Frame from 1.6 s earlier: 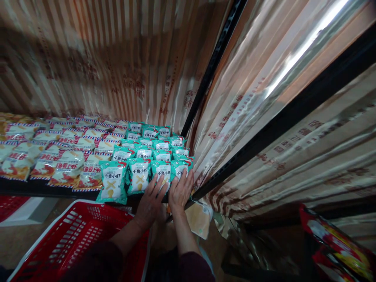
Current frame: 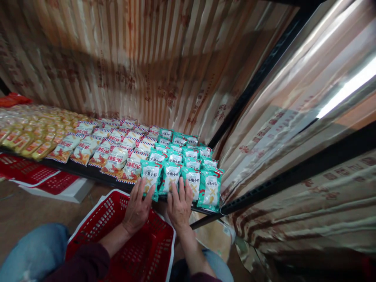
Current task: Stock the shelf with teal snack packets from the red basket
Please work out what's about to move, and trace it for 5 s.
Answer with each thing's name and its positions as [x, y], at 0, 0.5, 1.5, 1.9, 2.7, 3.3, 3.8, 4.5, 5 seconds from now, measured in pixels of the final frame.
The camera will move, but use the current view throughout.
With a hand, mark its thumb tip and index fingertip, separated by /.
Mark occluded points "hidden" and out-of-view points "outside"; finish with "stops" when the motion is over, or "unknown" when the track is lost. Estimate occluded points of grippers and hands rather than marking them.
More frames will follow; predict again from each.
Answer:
teal snack packet: [150, 179] [153, 176] [151, 174] [153, 176] [153, 173] [157, 173] [153, 172] [152, 173] [157, 172]
left hand: [148, 198]/[156, 186] [151, 190]/[160, 179] [158, 188]/[157, 173] [157, 184]/[158, 171] [158, 185]/[158, 172] [158, 181]/[160, 170] [156, 186]/[157, 172] [150, 180]/[146, 166] [157, 182]/[152, 167]
right hand: [171, 194]/[173, 183] [172, 190]/[174, 179] [179, 192]/[185, 180] [197, 182]/[211, 174] [195, 184]/[205, 176] [175, 190]/[181, 177] [159, 189]/[163, 174] [157, 183]/[161, 169] [167, 186]/[167, 174]

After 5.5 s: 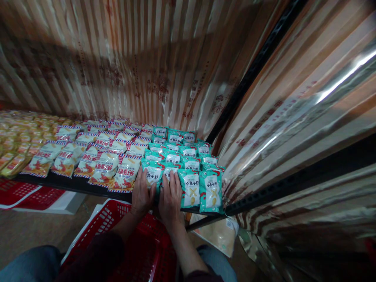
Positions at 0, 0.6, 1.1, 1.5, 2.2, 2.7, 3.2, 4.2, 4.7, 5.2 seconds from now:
left hand: [154, 183]/[146, 169] [155, 186]/[145, 171] [154, 186]/[144, 171] [153, 186]/[143, 171] [147, 187]/[140, 171] [148, 187]/[142, 171] [149, 183]/[146, 170] [155, 186]/[154, 173] stops
right hand: [163, 188]/[164, 175] [182, 190]/[184, 178] [184, 186]/[188, 172] [183, 188]/[188, 176] [156, 193]/[161, 178] [157, 187]/[164, 173] [163, 190]/[162, 177] [171, 188]/[181, 175] [172, 193]/[181, 180] [174, 199]/[181, 184]

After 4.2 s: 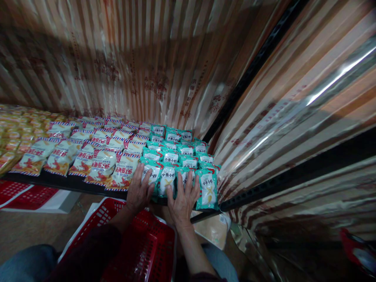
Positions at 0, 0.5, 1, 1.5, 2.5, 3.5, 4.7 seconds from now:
left hand: [153, 184]/[152, 171] [151, 184]/[153, 171] [151, 184]/[152, 170] [154, 187]/[151, 170] [158, 190]/[156, 173] [155, 189]/[157, 175] [153, 184]/[156, 172]
right hand: [169, 186]/[178, 173] [170, 191]/[178, 178] [171, 196]/[178, 182] [168, 190]/[179, 178] [179, 191]/[188, 178] [183, 183]/[195, 175] [182, 183]/[194, 174]

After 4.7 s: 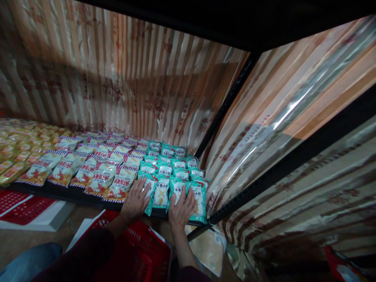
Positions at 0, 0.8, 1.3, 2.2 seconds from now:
right hand: [174, 195]/[185, 187] [172, 198]/[184, 188] [187, 203]/[193, 193] [193, 200]/[203, 193]

